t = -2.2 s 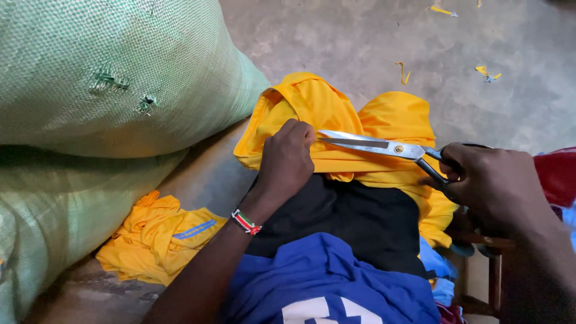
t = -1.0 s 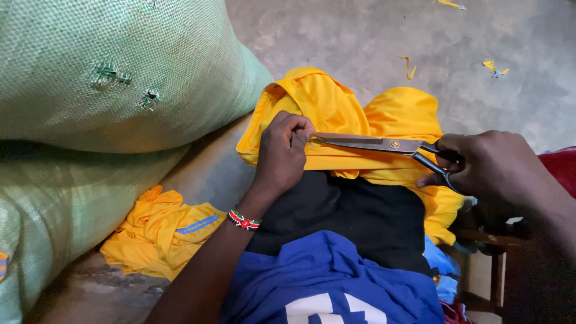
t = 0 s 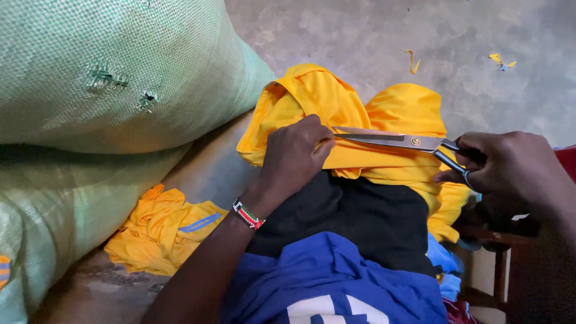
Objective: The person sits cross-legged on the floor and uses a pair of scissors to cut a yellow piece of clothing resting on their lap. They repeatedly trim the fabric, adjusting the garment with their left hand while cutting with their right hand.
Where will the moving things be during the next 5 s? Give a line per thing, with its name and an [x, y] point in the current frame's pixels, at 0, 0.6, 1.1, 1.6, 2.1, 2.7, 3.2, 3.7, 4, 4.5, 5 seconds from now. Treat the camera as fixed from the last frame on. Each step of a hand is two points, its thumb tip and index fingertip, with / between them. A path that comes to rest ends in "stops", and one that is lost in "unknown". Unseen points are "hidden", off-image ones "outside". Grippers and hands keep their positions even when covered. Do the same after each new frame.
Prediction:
large metal scissors with black handles: [416, 141] [414, 145] [418, 146] [395, 143] [397, 148] [411, 155] [391, 149] [389, 150] [398, 149] [409, 146] [399, 139]
left hand: [331, 144]/[328, 141] [322, 147]/[328, 137] [325, 137]/[324, 134] [322, 136]/[327, 132] [316, 134]/[317, 132] [327, 137]/[326, 139] [324, 134]/[324, 134] [324, 134]/[328, 133] [316, 128]/[318, 125] [310, 131]/[312, 121] [301, 117]/[304, 116]
right hand: [449, 181]/[478, 164] [458, 178]/[481, 168] [453, 184]/[483, 170] [460, 175]/[467, 166] [429, 191]/[471, 174] [445, 200]/[485, 182] [421, 191]/[457, 173] [423, 190]/[452, 178] [430, 186]/[466, 176] [443, 187]/[480, 174] [431, 181]/[471, 169]

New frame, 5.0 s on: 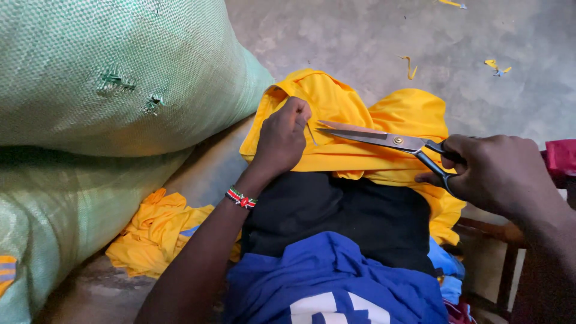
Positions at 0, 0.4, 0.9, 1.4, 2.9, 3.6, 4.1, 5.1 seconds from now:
large metal scissors with black handles: [398, 140] [396, 126] [391, 127] [421, 118] [265, 137] [325, 123] [370, 155] [362, 165]
yellow garment with blue stripes: [360, 135] [352, 139] [353, 136] [369, 142] [365, 142] [370, 147] [365, 147] [366, 143]
left hand: [302, 118]/[304, 117] [208, 139]/[214, 140] [245, 139]/[245, 100] [247, 133]/[247, 132] [275, 158]/[262, 146] [281, 157]/[282, 151] [265, 152]/[267, 150] [270, 156]/[272, 151]
right hand: [430, 181]/[469, 169] [412, 168]/[444, 166] [412, 179]/[425, 167] [433, 176]/[454, 159] [278, 183]/[291, 179] [356, 157]/[378, 144] [425, 185]/[448, 169] [431, 188]/[433, 175]

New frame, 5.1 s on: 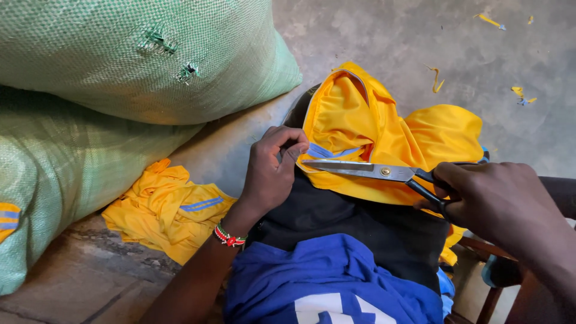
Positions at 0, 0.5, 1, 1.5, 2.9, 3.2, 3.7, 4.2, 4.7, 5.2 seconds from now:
large metal scissors with black handles: [385, 172] [410, 160] [381, 152] [392, 154] [383, 175] [424, 125] [405, 126] [400, 127] [390, 128] [473, 120]
yellow garment with blue stripes: [392, 151] [392, 151] [395, 148] [393, 148] [388, 150] [394, 153] [391, 148] [391, 148] [389, 149] [390, 163]
left hand: [303, 148]/[306, 144] [252, 119]/[250, 113] [312, 164]/[305, 170] [291, 163]/[292, 165] [291, 154]/[295, 152] [260, 121]/[242, 86] [315, 114]/[322, 89] [315, 108]/[318, 106] [307, 108]/[311, 104] [256, 134]/[243, 119]
right hand: [453, 205]/[456, 193] [452, 199]/[483, 196] [420, 189]/[433, 182] [421, 195]/[453, 189] [454, 211]/[457, 198] [454, 176]/[500, 175] [429, 171]/[469, 160] [431, 171]/[467, 157] [442, 163]/[450, 157] [463, 168]/[495, 169]

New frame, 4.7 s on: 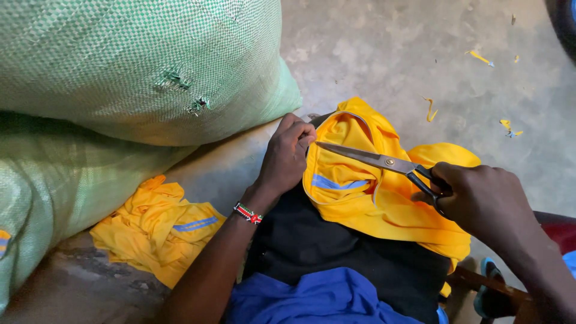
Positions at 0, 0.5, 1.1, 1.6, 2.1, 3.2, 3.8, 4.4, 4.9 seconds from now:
large metal scissors with black handles: [389, 162] [469, 159] [438, 160] [430, 140] [362, 83] [392, 96] [414, 151] [397, 154] [393, 152]
yellow garment with blue stripes: [387, 182] [387, 195] [386, 187] [387, 187] [393, 185] stops
left hand: [308, 141]/[313, 138] [254, 159]/[241, 143] [320, 149]/[326, 143] [338, 165]/[349, 152] [343, 165]/[356, 156] [336, 123]/[340, 131] [330, 115]/[331, 115] [340, 107]/[340, 106] [332, 106]/[335, 108]
right hand: [440, 202]/[447, 195] [459, 206]/[490, 208] [442, 202]/[461, 201] [434, 185]/[450, 183] [355, 129]/[368, 132] [359, 141]/[376, 143] [418, 198]/[453, 195] [405, 200]/[435, 191] [404, 199]/[427, 182]

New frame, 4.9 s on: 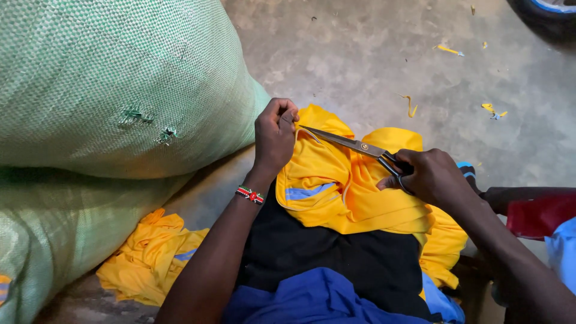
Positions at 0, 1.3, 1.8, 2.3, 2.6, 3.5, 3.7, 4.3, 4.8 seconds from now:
large metal scissors with black handles: [364, 147] [355, 89] [369, 73] [387, 124] [381, 119] [383, 119] [380, 120] [391, 161] [390, 160]
left hand: [293, 113]/[295, 115] [238, 143]/[219, 131] [280, 166]/[268, 176] [285, 188]/[286, 177] [335, 157]/[334, 146] [322, 145]/[324, 154] [313, 145]/[317, 152] [309, 142]/[309, 144] [306, 142]/[307, 142]
right hand: [382, 190]/[403, 170] [363, 139]/[389, 136] [374, 114]/[382, 108] [395, 167]/[398, 160] [384, 162]/[391, 156] [378, 160]/[391, 156] [381, 168]/[392, 159] [410, 200]/[441, 186] [410, 199]/[442, 187]

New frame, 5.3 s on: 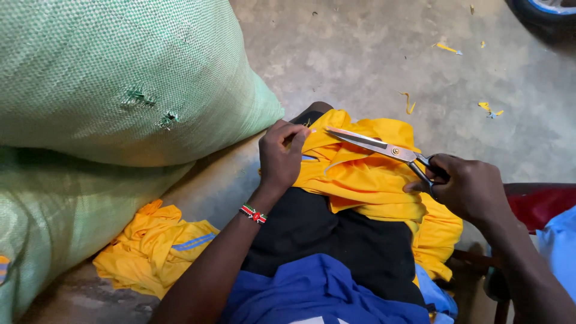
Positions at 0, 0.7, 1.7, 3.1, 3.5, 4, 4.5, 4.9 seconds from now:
large metal scissors with black handles: [395, 151] [376, 152] [394, 153] [384, 154] [385, 153] [380, 153] [394, 151] [391, 156]
left hand: [305, 134]/[305, 133] [299, 132]/[300, 133] [302, 134]/[299, 134] [303, 139]/[305, 136] [306, 139]/[307, 138] [305, 142]/[310, 139] [309, 148]/[306, 141] [307, 142]/[306, 145]
right hand: [412, 189]/[439, 178] [398, 189]/[429, 175] [409, 195]/[445, 182] [405, 190]/[433, 179] [427, 184]/[429, 173] [408, 182]/[428, 172] [413, 186]/[441, 174] [409, 194]/[440, 181]

